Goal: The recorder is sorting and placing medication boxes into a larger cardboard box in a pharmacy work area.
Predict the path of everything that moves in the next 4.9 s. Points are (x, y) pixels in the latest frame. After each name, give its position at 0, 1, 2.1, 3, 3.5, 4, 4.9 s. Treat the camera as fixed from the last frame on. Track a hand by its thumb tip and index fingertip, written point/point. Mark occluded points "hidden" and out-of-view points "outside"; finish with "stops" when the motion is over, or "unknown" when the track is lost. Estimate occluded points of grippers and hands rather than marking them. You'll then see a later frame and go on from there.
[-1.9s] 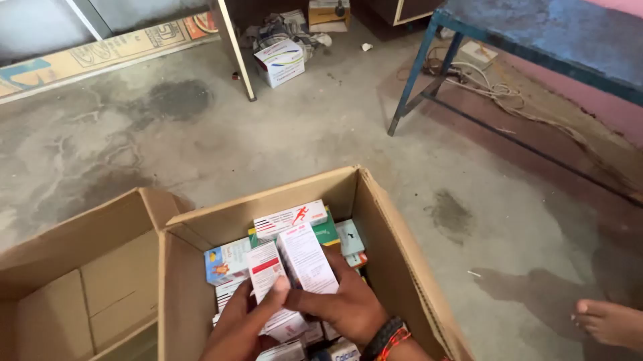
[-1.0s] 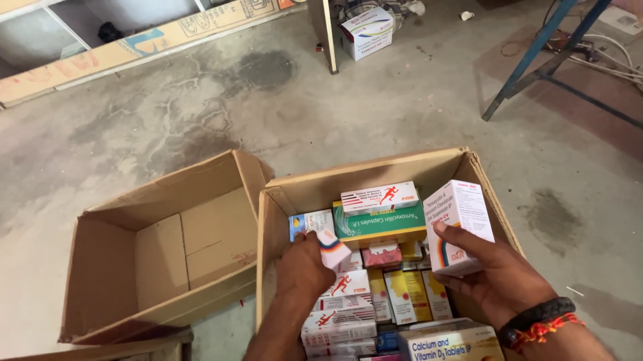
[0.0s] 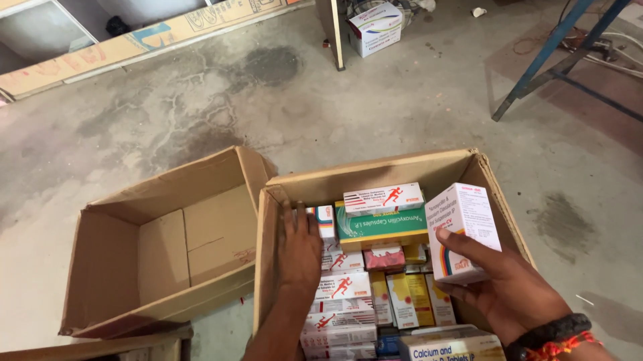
small white medicine box with orange-blue stripe: (462, 233) (344, 298) outside hidden hidden hidden outside
white Pantolife-DSR box: hidden hidden hidden outside outside outside (457, 304)
left hand: (317, 237)/(311, 210) (328, 293)/(319, 263) (322, 349)/(325, 351) outside unknown
right hand: (445, 236)/(439, 235) (369, 313)/(375, 261) (399, 260)/(401, 263) outside outside outside (506, 310)/(488, 252)

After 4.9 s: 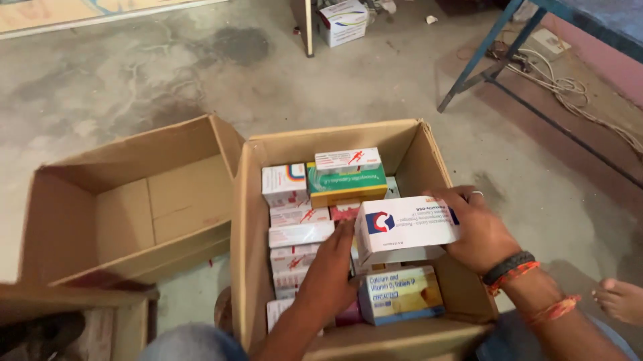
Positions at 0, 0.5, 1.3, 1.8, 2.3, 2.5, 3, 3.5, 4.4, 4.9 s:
white Pantolife-DSR box: (407, 229) (394, 230) (367, 242) (413, 294) (414, 290) (409, 291) (342, 235) (355, 210) (298, 224) (295, 227)
left hand: (361, 277)/(355, 219) (348, 270)/(336, 235) (349, 235)/(322, 206) (383, 309)/(355, 263) (396, 305)/(368, 275) (393, 307)/(364, 278) (323, 257)/(304, 248) (340, 231)/(316, 234) (328, 260)/(296, 236) (333, 264)/(312, 243)
right hand: (441, 233)/(430, 191) (435, 242)/(423, 202) (396, 227)/(386, 206) (425, 281)/(416, 264) (420, 281)/(418, 258) (404, 258)/(405, 254) (367, 235)/(388, 222) (389, 205)/(391, 233) (344, 251)/(340, 229) (342, 245)/(342, 225)

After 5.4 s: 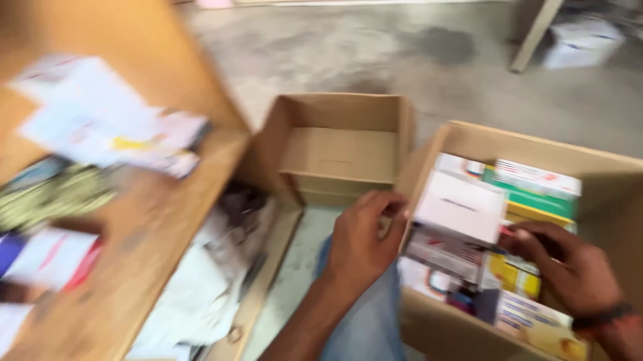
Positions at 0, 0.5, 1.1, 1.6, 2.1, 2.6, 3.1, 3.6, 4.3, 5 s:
small white medicine box with orange-blue stripe: hidden outside (1, 314) outside (42, 297) (483, 221) (494, 222) (462, 249) (448, 246) (448, 246)
flat red and white medicine box: (55, 259) (55, 259) (55, 259) (70, 254) (166, 198) (571, 224) (563, 213) (547, 217) (568, 240) (554, 264)
left hand: (403, 208)/(399, 197) (93, 333)/(78, 321) (60, 298)/outside (73, 346)/outside (144, 305)/(69, 242) (473, 267)/(446, 172) (464, 277)/(451, 213) (458, 284)/(416, 250) (473, 262)/(458, 244) (473, 297)/(457, 275)
right hand: (524, 243)/(516, 233) (298, 207)/(297, 198) (90, 296)/(69, 249) (104, 283)/(112, 239) (192, 208)/(211, 194) (601, 266)/(611, 244) (567, 240)/(605, 235) (556, 239)/(586, 237) (563, 253)/(609, 263) (531, 269)/(564, 283)

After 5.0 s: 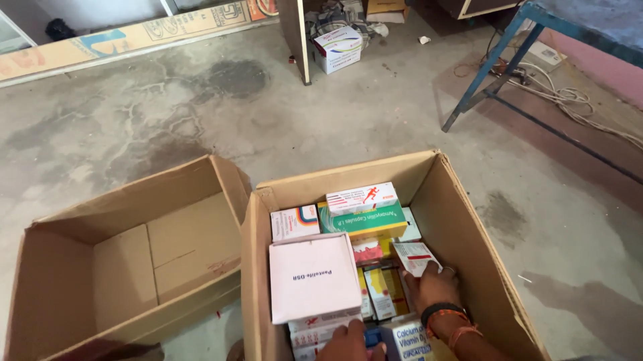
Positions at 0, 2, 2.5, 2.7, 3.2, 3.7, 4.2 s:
flat red and white medicine box: (417, 260) (386, 244) (388, 250) stops
left hand: (379, 350)/(356, 329) (361, 347)/(343, 328) (349, 305)/(337, 284) (352, 330)/(334, 301) outside unknown
right hand: (405, 273)/(431, 267) (390, 253)/(411, 240) (388, 213)/(384, 218) (441, 243)/(412, 241) outside unknown

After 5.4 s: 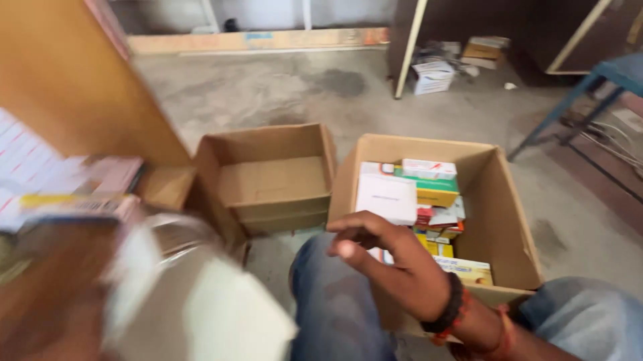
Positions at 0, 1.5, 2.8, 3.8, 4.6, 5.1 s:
brown and white B-complex capsule box: (186, 296) (432, 232) (484, 220) (460, 245) (445, 243) (452, 252)
left hand: (192, 255)/(179, 226) (453, 248)/(454, 210) (464, 280)/(455, 236) (431, 264)/(436, 224) (427, 262)/(426, 227) (414, 258)/(427, 234)
right hand: (340, 255)/(328, 236) (470, 225)/(478, 219) (509, 189)/(532, 185) (522, 186)/(527, 217) (509, 185)/(507, 215) (502, 187)/(500, 215)

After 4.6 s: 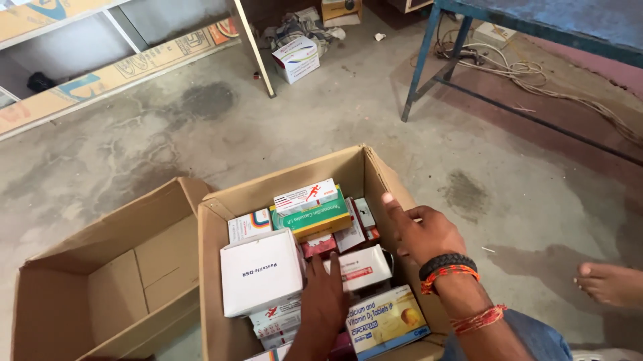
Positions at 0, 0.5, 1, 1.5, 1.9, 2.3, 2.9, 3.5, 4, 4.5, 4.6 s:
left hand: (350, 298)/(335, 254) (335, 296)/(340, 260) (297, 353)/(304, 297) outside unknown
right hand: (385, 198)/(402, 226) (379, 202)/(395, 226) (358, 223)/(362, 225) outside outside outside outside outside outside outside (84, 356)/outside

